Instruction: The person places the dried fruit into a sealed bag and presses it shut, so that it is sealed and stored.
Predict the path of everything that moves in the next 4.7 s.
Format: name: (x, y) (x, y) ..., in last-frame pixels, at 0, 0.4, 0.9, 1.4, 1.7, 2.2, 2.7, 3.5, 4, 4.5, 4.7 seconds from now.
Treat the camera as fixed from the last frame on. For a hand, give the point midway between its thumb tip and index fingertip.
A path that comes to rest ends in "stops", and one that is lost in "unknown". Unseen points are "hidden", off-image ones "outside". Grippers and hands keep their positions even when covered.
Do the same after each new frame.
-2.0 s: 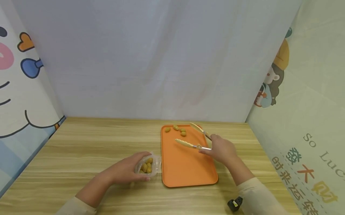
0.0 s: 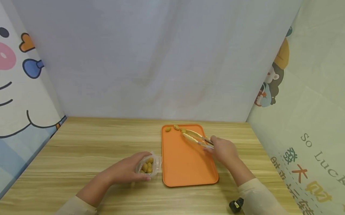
yellow-tipped metal tongs: (200, 139) (201, 140) (202, 143) (200, 148) (196, 151) (187, 159) (180, 165) (177, 167) (178, 164) (188, 148) (195, 143)
yellow dried fruit: (183, 132) (183, 132) (180, 134) (175, 138) (171, 142) (160, 152) (153, 161) (151, 164) hidden hidden hidden
right hand: (205, 146) (206, 148) (206, 151) (205, 155) (203, 158) (195, 164) (188, 168) (186, 169) (187, 167) (197, 155) (201, 151)

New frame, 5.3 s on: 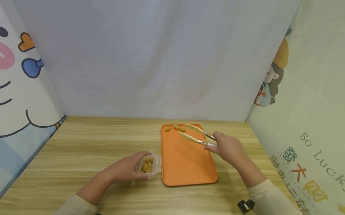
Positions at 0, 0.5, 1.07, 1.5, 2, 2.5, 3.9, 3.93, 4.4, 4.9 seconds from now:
yellow-tipped metal tongs: (201, 137) (202, 137) (201, 136) (201, 136) (199, 135) (199, 135) (201, 141) (201, 142) (200, 148) (191, 157)
yellow dried fruit: (182, 130) (182, 130) (182, 130) (182, 130) (182, 130) (183, 129) (180, 133) (180, 133) (175, 138) (163, 149)
right hand: (207, 145) (207, 144) (206, 143) (205, 141) (203, 141) (203, 141) (208, 148) (208, 149) (207, 154) (200, 162)

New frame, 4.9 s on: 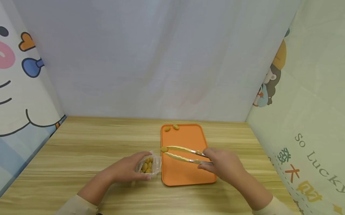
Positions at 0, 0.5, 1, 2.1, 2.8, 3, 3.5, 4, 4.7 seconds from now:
yellow-tipped metal tongs: (191, 156) (181, 164) (176, 165) (184, 148) (195, 137) (195, 137) (196, 137) (194, 135) (192, 133)
yellow dried fruit: (164, 149) (154, 161) (151, 164) hidden hidden hidden hidden hidden hidden
right hand: (200, 161) (191, 167) (187, 168) (193, 153) (201, 145) (202, 145) (201, 144) (198, 142) (196, 139)

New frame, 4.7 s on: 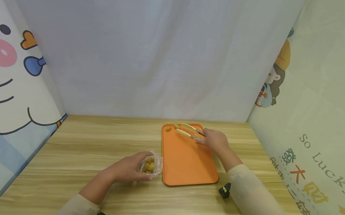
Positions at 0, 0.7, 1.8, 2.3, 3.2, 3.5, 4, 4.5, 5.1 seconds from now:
yellow-tipped metal tongs: (193, 133) (192, 132) (195, 134) (200, 138) (206, 149) (205, 153) (194, 158) (181, 167) (177, 167)
yellow dried fruit: (177, 127) (176, 126) (179, 128) (182, 132) (182, 139) (180, 141) (168, 149) (155, 163) (151, 164)
right hand: (197, 139) (195, 138) (200, 140) (205, 146) (211, 157) (211, 160) (203, 165) (192, 170) (187, 170)

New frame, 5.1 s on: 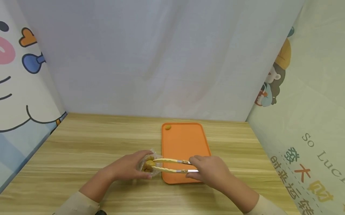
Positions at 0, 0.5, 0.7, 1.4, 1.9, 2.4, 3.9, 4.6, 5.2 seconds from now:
yellow-tipped metal tongs: (177, 166) (176, 166) (176, 166) (188, 148) (195, 137) (193, 135) (185, 134) (186, 134) (189, 136)
right hand: (187, 169) (187, 169) (187, 168) (198, 155) (202, 145) (198, 143) (190, 139) (190, 139) (196, 143)

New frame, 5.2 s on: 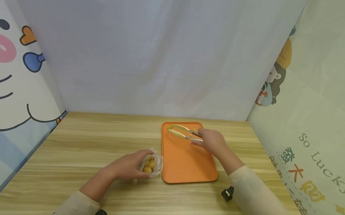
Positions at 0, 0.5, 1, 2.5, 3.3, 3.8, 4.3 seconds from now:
yellow-tipped metal tongs: (187, 134) (187, 140) (186, 153) (181, 163) (207, 153) (229, 148) (234, 152)
yellow dried fruit: (170, 128) (166, 133) (163, 145) (152, 163) hidden hidden hidden
right hand: (194, 140) (195, 148) (195, 160) (190, 169) (209, 159) (231, 152) (235, 158)

